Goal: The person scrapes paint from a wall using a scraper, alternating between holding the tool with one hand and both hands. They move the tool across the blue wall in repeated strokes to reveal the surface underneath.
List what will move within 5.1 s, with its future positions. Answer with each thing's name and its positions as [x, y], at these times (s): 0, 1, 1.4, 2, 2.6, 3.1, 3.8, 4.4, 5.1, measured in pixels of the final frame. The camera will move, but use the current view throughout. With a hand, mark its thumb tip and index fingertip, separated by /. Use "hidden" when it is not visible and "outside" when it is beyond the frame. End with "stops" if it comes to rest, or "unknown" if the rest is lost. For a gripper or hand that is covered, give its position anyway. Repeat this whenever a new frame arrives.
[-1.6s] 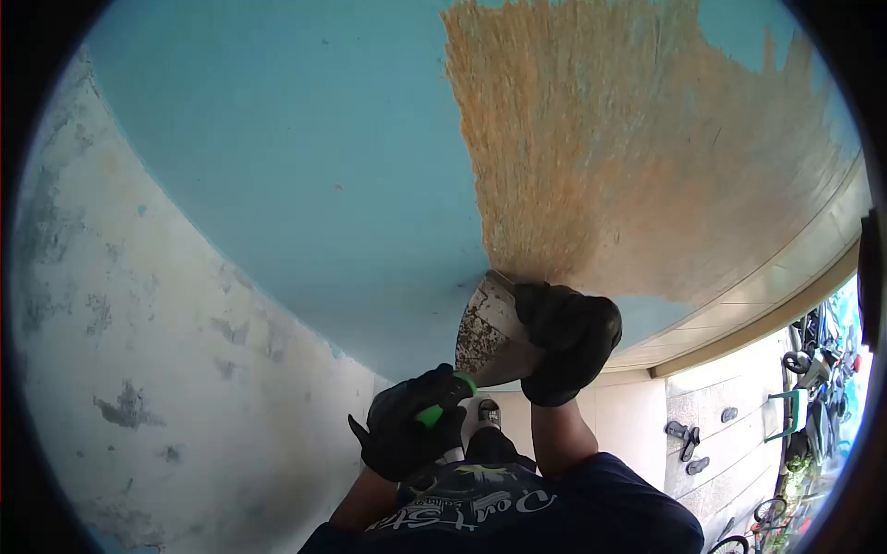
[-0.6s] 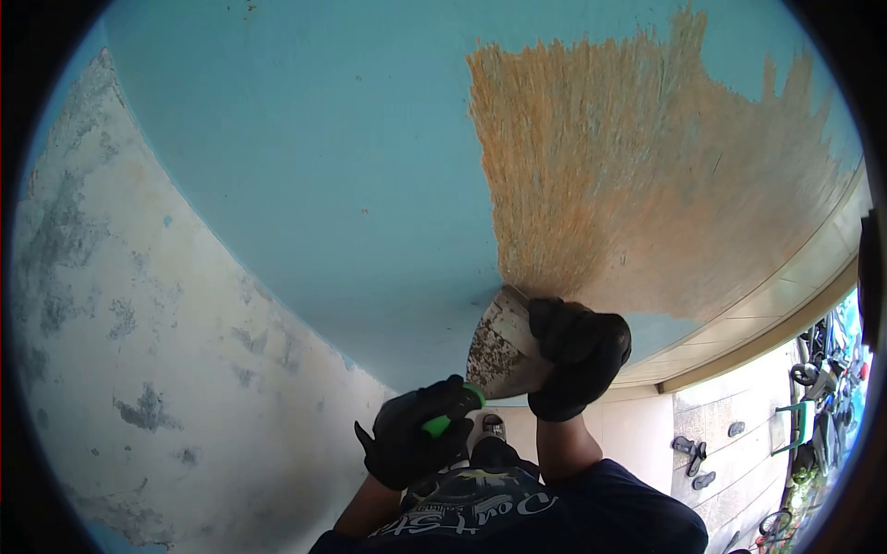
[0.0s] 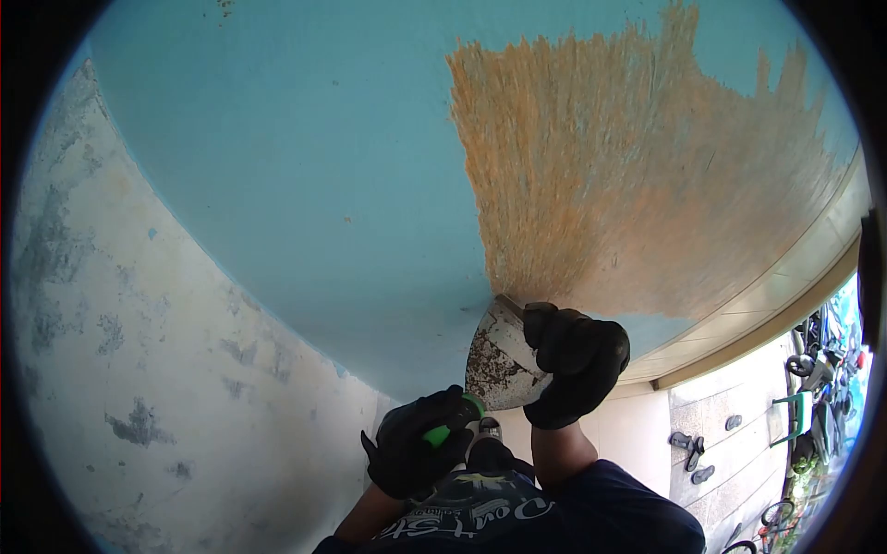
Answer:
metal scraper with green and black handle: [492, 379] [488, 375] [482, 373] [485, 381] [484, 379] [482, 371] [575, 406] [539, 434] [533, 401]
left hand: [463, 432]/[456, 395] [465, 430]/[451, 392] [457, 432]/[443, 391] [463, 439]/[448, 396] [456, 429]/[444, 395] [458, 421]/[440, 396] [582, 446]/[574, 445] [563, 445]/[547, 433] [511, 395]/[494, 360]
right hand: [622, 337]/[584, 369] [629, 324]/[578, 357] [625, 325]/[579, 361] [617, 322]/[580, 357] [614, 319]/[582, 355] [625, 313]/[579, 338] [572, 435]/[574, 364] [573, 437]/[555, 418] [583, 443]/[588, 403]

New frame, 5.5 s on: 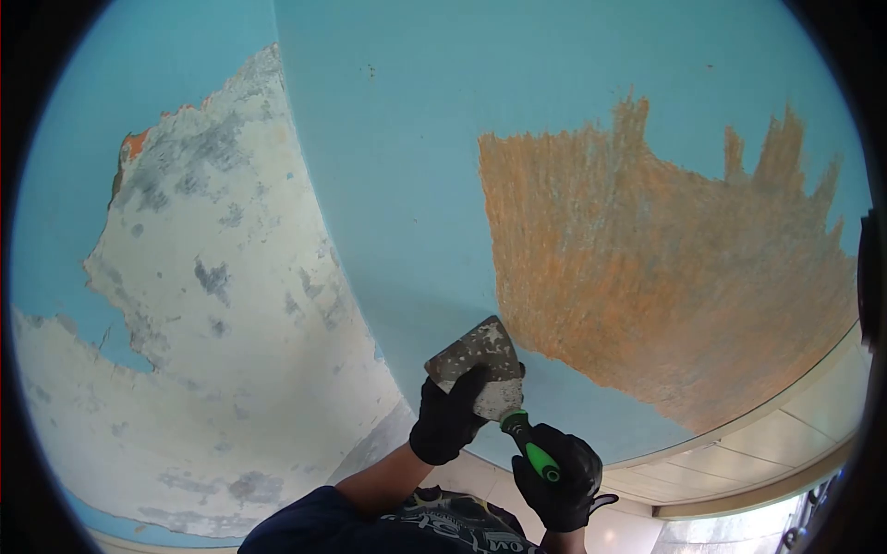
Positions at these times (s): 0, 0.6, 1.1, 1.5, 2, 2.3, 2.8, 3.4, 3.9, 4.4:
metal scraper with green and black handle: [499, 393] [497, 398] [488, 397] [479, 398] [489, 394] [491, 341] [492, 398] [488, 364] [490, 401] [486, 400]
left hand: [497, 388]/[492, 353] [482, 373]/[489, 358] [482, 366]/[489, 354] [469, 364]/[485, 346] [479, 362]/[495, 347] [468, 314]/[476, 298] [484, 368]/[488, 356] [474, 327]/[486, 315] [477, 369]/[488, 362] [476, 372]/[477, 356]
right hand: [515, 460]/[538, 431] [510, 468]/[528, 447] [481, 452]/[499, 431] [475, 471]/[496, 451] [488, 460]/[509, 443] [483, 420]/[510, 400] [491, 465]/[514, 445] [488, 434]/[510, 417] [487, 471]/[510, 449] [481, 467]/[506, 445]

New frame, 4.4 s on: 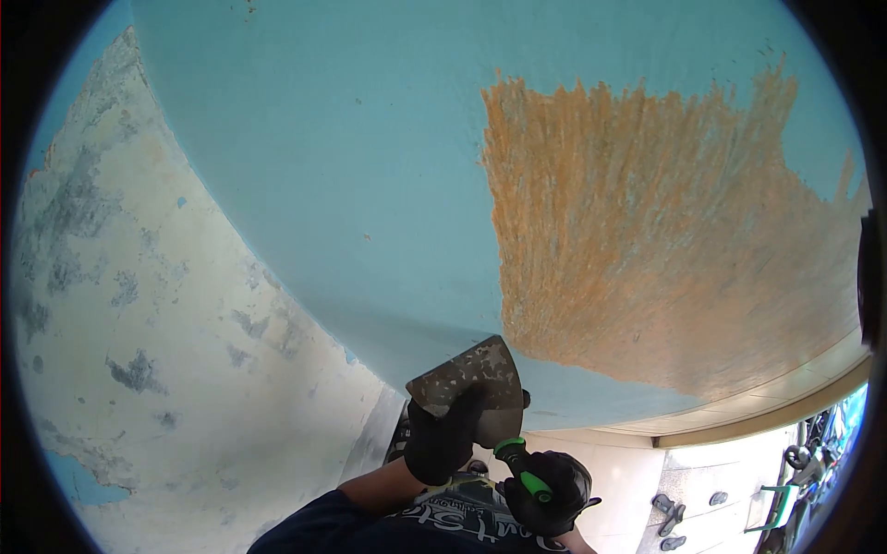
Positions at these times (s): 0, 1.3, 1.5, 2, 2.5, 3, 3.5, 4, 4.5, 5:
metal scraper with green and black handle: [495, 418] [491, 411] [501, 396] [497, 418] [517, 371] [496, 418] [490, 403] [496, 417] [492, 391] [500, 420]
left hand: [478, 392]/[473, 367] [475, 372]/[487, 359] [478, 354]/[503, 324] [478, 386]/[483, 374] [462, 323]/[480, 284] [481, 384]/[491, 370] [458, 362]/[483, 332] [478, 384]/[488, 374] [465, 352]/[480, 335] [489, 387]/[499, 376]
right hand: [503, 486]/[527, 463] [495, 473]/[519, 450] [495, 478]/[530, 451] [506, 483]/[527, 461] [500, 476]/[547, 438] [509, 482]/[531, 456] [499, 485]/[522, 457] [507, 487]/[531, 462] [496, 478]/[525, 452] [508, 491]/[534, 462]

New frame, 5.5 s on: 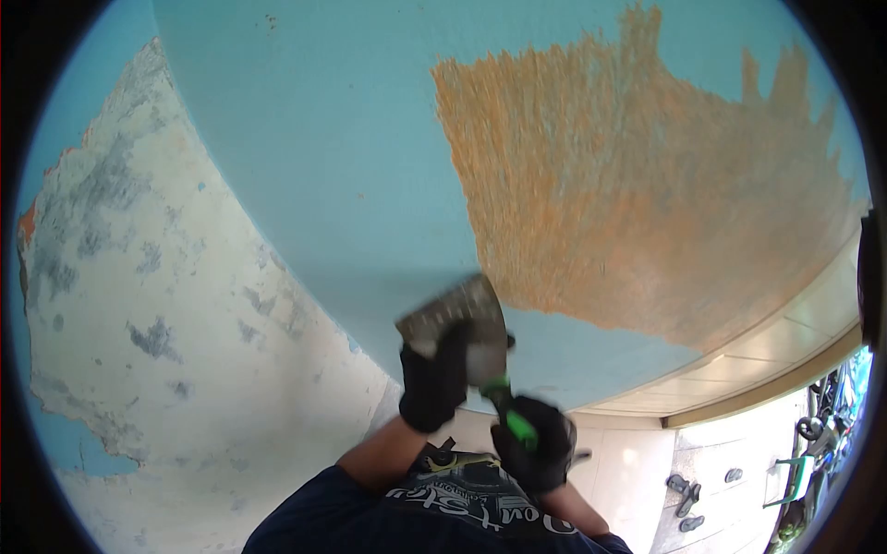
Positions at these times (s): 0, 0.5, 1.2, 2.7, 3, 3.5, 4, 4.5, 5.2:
metal scraper with green and black handle: [480, 357] [471, 373] [478, 363] [472, 363] [471, 351] [471, 351] [475, 364] [478, 365] [491, 373]
left hand: [463, 319]/[468, 302] [447, 339]/[466, 326] [464, 323]/[475, 315] [453, 334]/[459, 332] [459, 319]/[469, 317] [452, 320]/[462, 315] [464, 329]/[474, 324] [456, 323]/[464, 309] [474, 339]/[487, 331]
right hand: [493, 429]/[515, 402] [486, 445]/[509, 415] [491, 433]/[512, 407] [480, 427]/[496, 398] [471, 427]/[497, 399] [481, 425]/[503, 399] [492, 433]/[509, 406] [498, 424]/[518, 401] [517, 428]/[532, 406]

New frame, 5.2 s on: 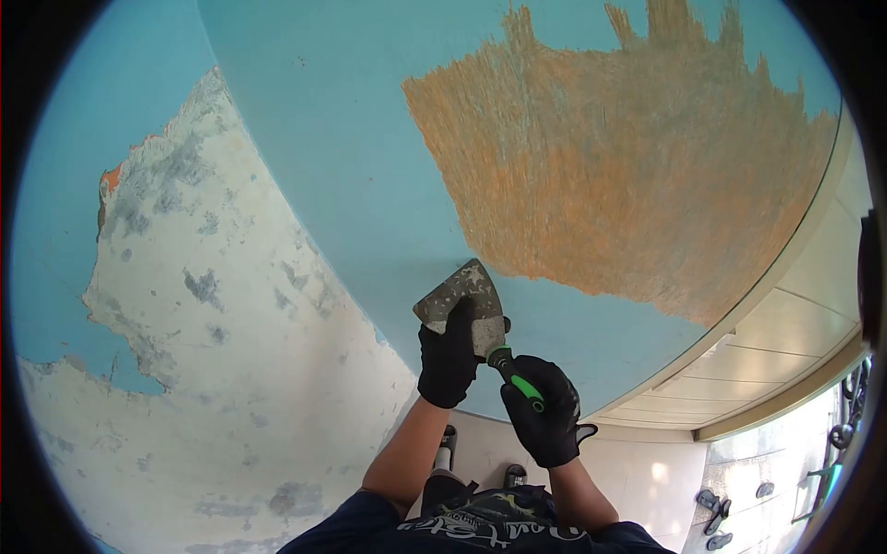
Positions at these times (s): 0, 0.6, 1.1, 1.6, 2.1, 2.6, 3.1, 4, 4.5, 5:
metal scraper with green and black handle: [482, 331] [481, 323] [486, 332] [485, 324] [493, 333] [492, 331] [488, 325] [485, 323] [493, 332] [508, 341]
left hand: [464, 297]/[480, 296] [463, 292]/[475, 289] [466, 305]/[474, 304] [464, 295]/[473, 293] [479, 309]/[479, 305] [470, 306]/[479, 308] [471, 299]/[476, 298] [462, 297]/[477, 299] [467, 303]/[476, 308] [484, 319]/[492, 320]
right hand: [508, 388]/[522, 365] [503, 385]/[517, 361] [511, 390]/[524, 366] [514, 385]/[527, 361] [521, 391]/[532, 365] [520, 389]/[531, 364] [514, 385]/[527, 359] [513, 383]/[524, 355] [519, 387]/[532, 361] [532, 387]/[544, 363]

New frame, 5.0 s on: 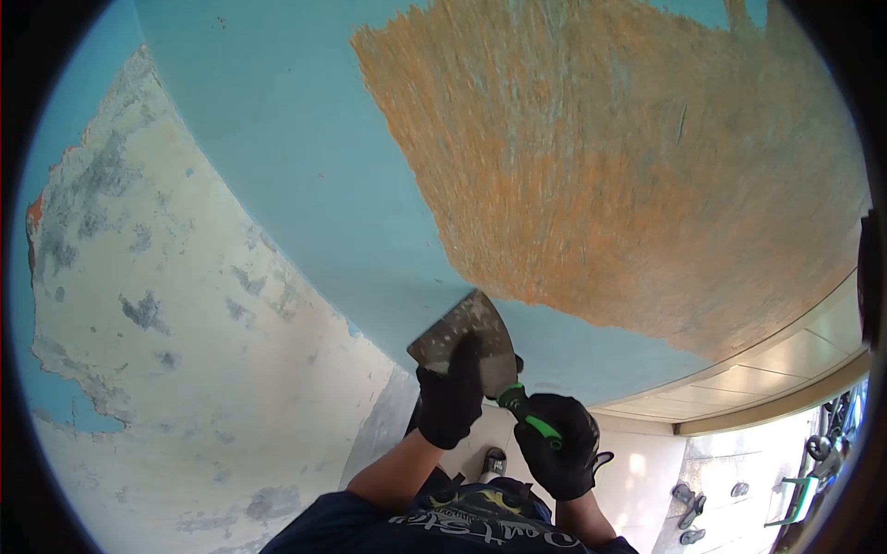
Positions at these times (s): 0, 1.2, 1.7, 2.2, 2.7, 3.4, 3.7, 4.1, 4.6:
metal scraper with green and black handle: [493, 368] [485, 366] [489, 371] [481, 359] [484, 367] [484, 362] [482, 357] [495, 369] [544, 447]
left hand: [467, 339]/[476, 338] [470, 350]/[465, 328] [478, 348]/[465, 331] [464, 337]/[471, 330] [461, 333]/[467, 329] [461, 332]/[472, 325] [464, 332]/[469, 321] [475, 337]/[483, 337] [527, 452]/[529, 445]
right hand: [518, 426]/[535, 402] [504, 428]/[522, 403] [509, 433]/[525, 408] [502, 421]/[520, 398] [501, 432]/[520, 410] [506, 423]/[524, 401] [501, 422]/[519, 401] [513, 429]/[530, 408] [611, 477]/[606, 440]

